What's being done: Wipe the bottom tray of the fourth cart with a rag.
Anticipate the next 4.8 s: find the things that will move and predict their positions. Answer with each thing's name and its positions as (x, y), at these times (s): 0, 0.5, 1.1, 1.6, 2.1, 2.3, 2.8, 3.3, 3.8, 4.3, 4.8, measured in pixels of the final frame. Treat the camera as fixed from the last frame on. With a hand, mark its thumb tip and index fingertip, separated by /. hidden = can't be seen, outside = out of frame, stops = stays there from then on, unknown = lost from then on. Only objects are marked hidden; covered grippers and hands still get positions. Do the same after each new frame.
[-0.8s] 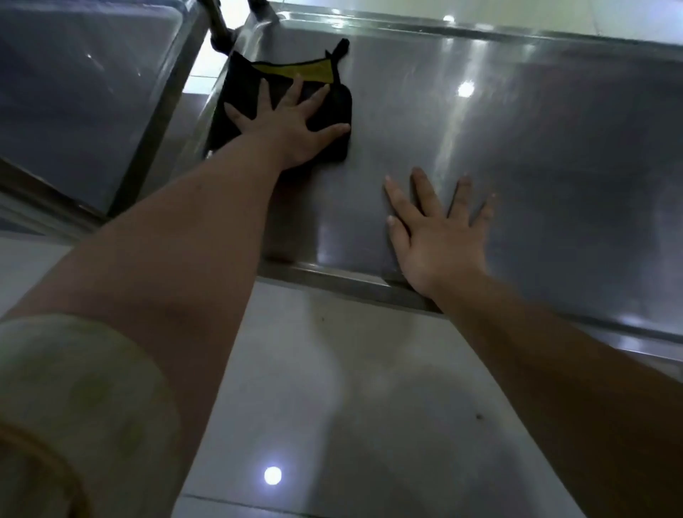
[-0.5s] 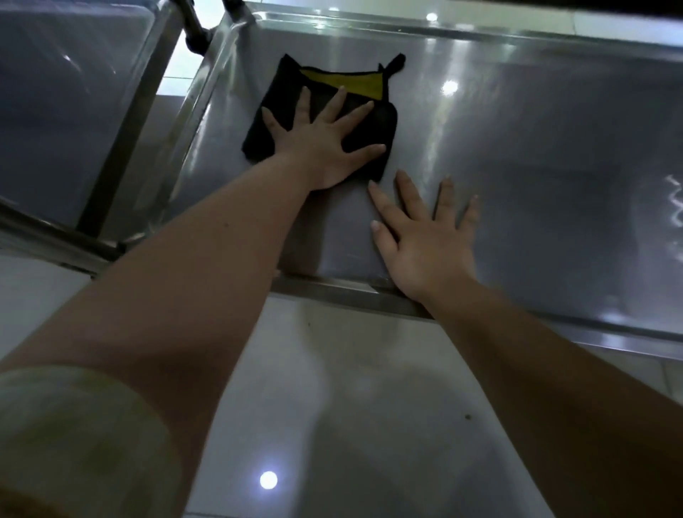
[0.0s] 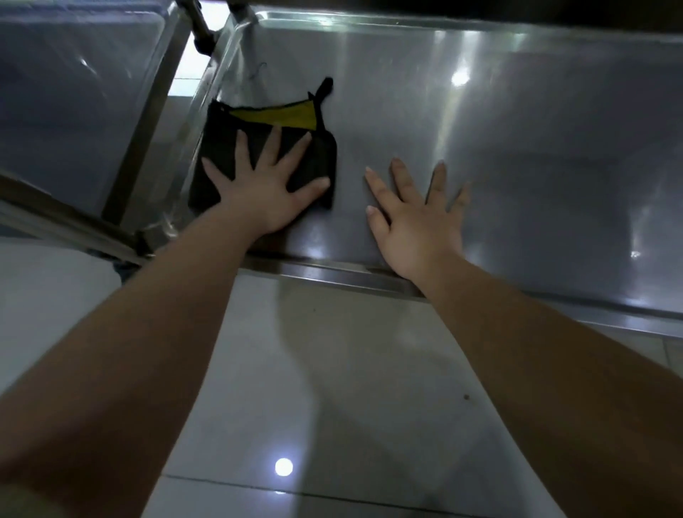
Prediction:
black and yellow rag: (267, 158) (294, 214) (427, 200) (605, 245) outside outside outside (598, 249) outside (670, 274) outside
left hand: (326, 181)/(304, 136) (358, 246)/(333, 188) (493, 230)/(461, 173) outside/(661, 226) (511, 219)/(514, 182) (513, 220)/(516, 182) (510, 215)/(509, 177) (503, 217)/(508, 177) (510, 220)/(508, 181) (613, 316)/(600, 273) (623, 305)/(609, 283)
right hand: (370, 204)/(372, 165) (578, 231)/(586, 193) (618, 240)/(629, 201) outside (677, 233)/outside outside (649, 180)/(664, 140) (531, 240)/(542, 193) outside (662, 358)/(675, 292) outside

